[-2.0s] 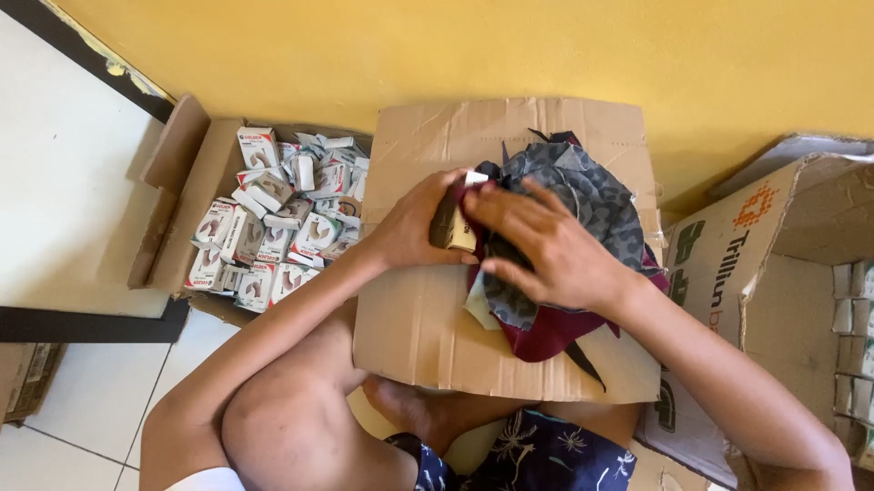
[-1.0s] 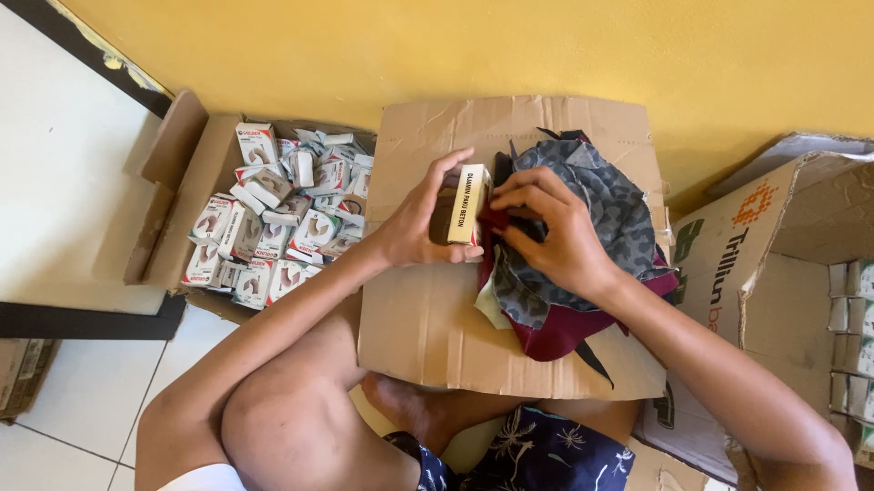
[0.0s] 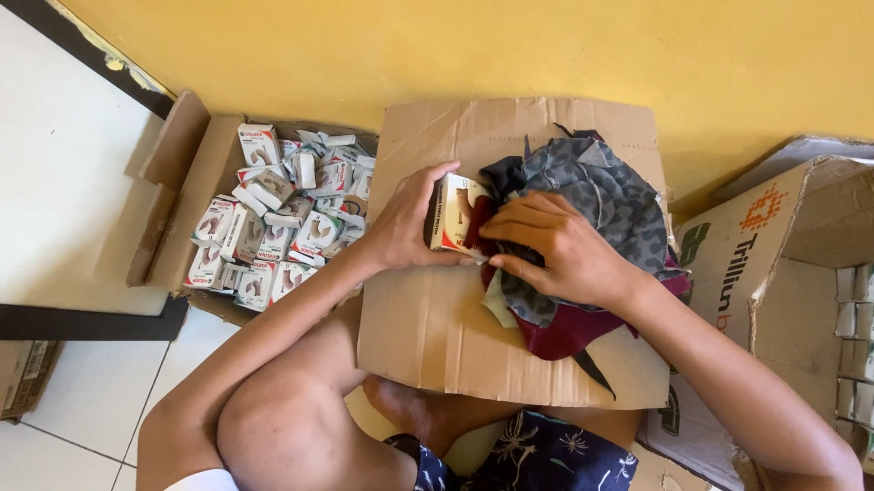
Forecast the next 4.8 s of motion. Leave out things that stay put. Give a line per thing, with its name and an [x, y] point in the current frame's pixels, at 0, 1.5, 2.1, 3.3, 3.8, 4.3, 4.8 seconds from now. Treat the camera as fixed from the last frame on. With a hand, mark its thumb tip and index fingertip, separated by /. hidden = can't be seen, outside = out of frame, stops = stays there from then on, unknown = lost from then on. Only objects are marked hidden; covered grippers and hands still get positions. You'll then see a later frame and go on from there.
right hand: [490, 254]/[486, 236] [477, 261]/[483, 213] [472, 285]/[473, 245] [471, 290]/[458, 254] [462, 281]/[450, 233] [468, 272]/[459, 230] [469, 236]/[480, 188]

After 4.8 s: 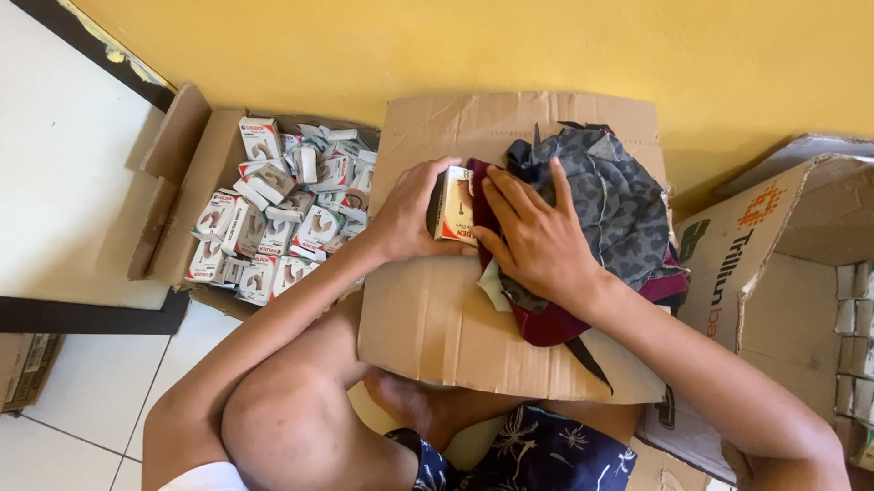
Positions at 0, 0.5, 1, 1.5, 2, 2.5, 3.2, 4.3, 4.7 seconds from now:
right hand: [473, 232]/[485, 184] [479, 254]/[484, 216] [490, 263]/[492, 253] [493, 251]/[484, 216] [488, 275]/[480, 245] [485, 257]/[479, 214] [472, 251]/[461, 213] [480, 265]/[488, 245] [478, 251]/[480, 212]

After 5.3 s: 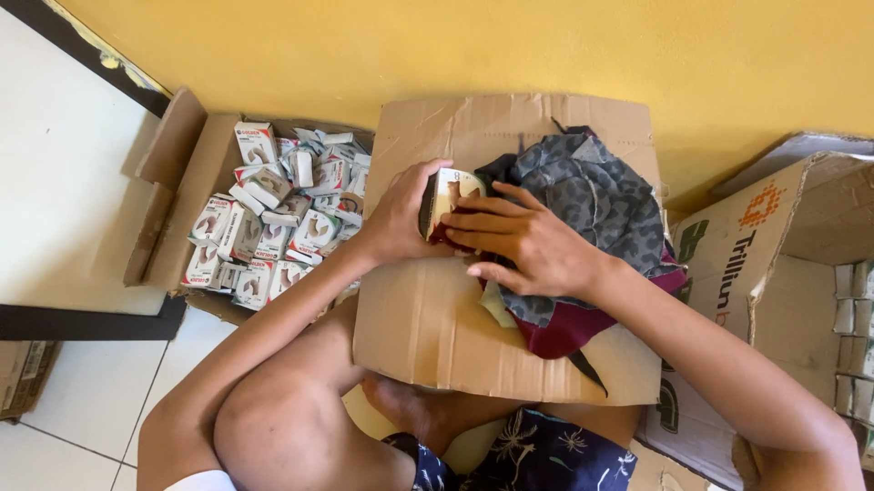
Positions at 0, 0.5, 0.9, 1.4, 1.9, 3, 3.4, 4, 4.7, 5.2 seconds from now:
right hand: [464, 270]/[451, 238] [473, 234]/[479, 216] [473, 228]/[484, 196] [465, 239]/[467, 208] [455, 258]/[450, 215] [467, 257]/[475, 244] [475, 226]/[484, 199] [452, 256]/[447, 207] [471, 235]/[479, 216] [480, 224]/[487, 198]

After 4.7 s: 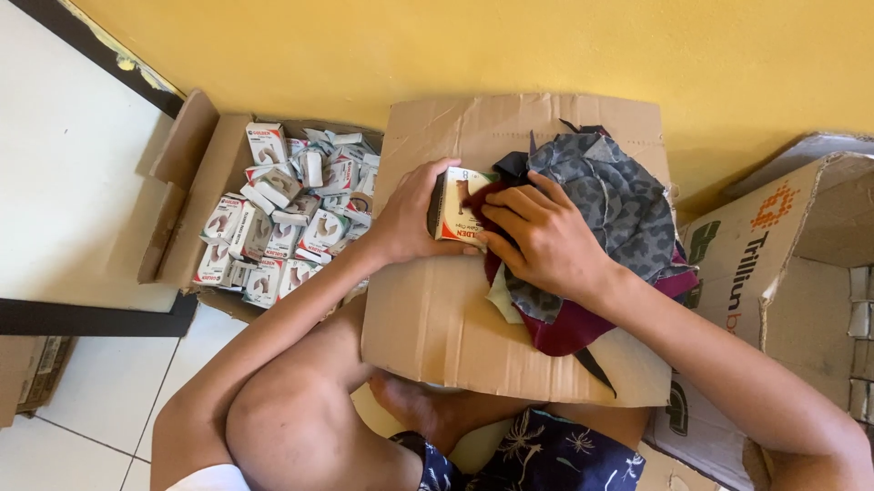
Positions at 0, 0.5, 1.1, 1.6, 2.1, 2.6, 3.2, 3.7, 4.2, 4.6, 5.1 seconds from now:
right hand: [479, 235]/[487, 216] [488, 224]/[496, 198] [487, 236]/[481, 196] [483, 276]/[464, 232] [484, 268]/[468, 234] [480, 247]/[470, 207] [477, 267]/[468, 224] [479, 245]/[467, 209] [475, 277]/[465, 245] [472, 274]/[461, 233] [473, 240]/[466, 200]

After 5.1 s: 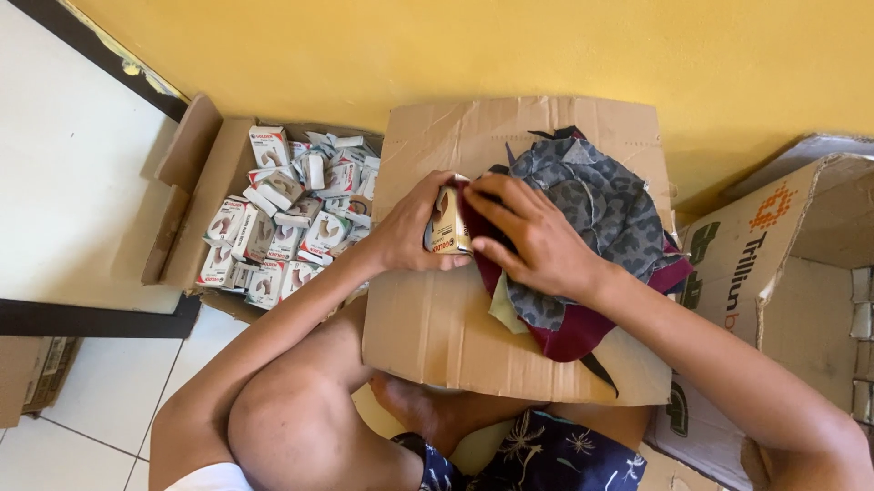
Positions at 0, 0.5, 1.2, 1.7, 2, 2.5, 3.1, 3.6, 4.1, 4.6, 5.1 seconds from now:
gray patterned and maroon rag: [580, 243] [582, 242] [580, 243] [579, 239] [582, 241] [570, 237] [560, 240] [540, 242] stops
left hand: [466, 268]/[463, 178] [467, 266]/[460, 176] [472, 275]/[470, 165] [469, 276]/[472, 168] [458, 281]/[464, 168] [462, 272]/[466, 174] [421, 197]/[448, 186] [409, 244]/[458, 199] [424, 231]/[462, 223] [453, 278]/[459, 232] [454, 226]/[453, 220]
right hand: [471, 240]/[465, 201] [475, 249]/[464, 219] [464, 258]/[461, 229] [464, 265]/[459, 234] [478, 237]/[478, 216] [453, 275]/[447, 236] [477, 244]/[480, 232] [469, 268]/[468, 243] [474, 265]/[473, 248] [473, 250]/[482, 248] [476, 236]/[483, 233]

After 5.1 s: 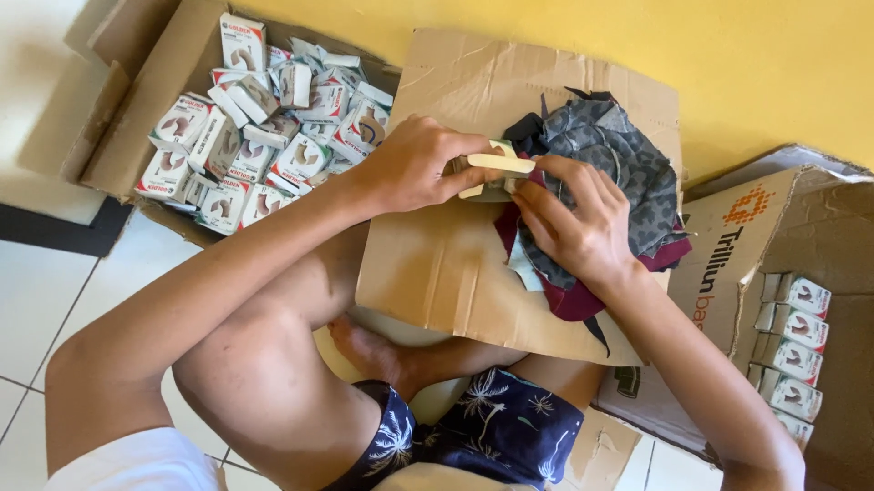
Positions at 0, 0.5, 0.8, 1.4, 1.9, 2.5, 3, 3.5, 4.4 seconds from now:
small Golden cable clip box: [489, 169] [500, 169] [501, 167] [503, 160] [503, 136] [487, 129] [488, 106] stops
gray patterned and maroon rag: [597, 203] [597, 203] [597, 203] [597, 203] [597, 203] [597, 203] [603, 205] [614, 201] [609, 198]
clear bag of white cable clips: hidden [529, 178] [517, 185] [535, 192] [576, 232] [543, 181] [493, 177] [488, 171] [485, 202]
left hand: [504, 176]/[497, 170] [513, 170]/[506, 165] [511, 166]/[500, 165] [514, 156]/[494, 164] [496, 135]/[501, 130] [507, 215]/[521, 129] [484, 150]/[470, 165] [480, 143]/[466, 159] [487, 216]/[479, 166]
right hand: [518, 192]/[525, 190] [530, 168]/[537, 189] [536, 182]/[532, 189] [594, 192]/[585, 194] [614, 190]/[617, 184] [602, 149]/[598, 138] [522, 207]/[538, 156] [582, 159]/[586, 132] [514, 205]/[520, 204]

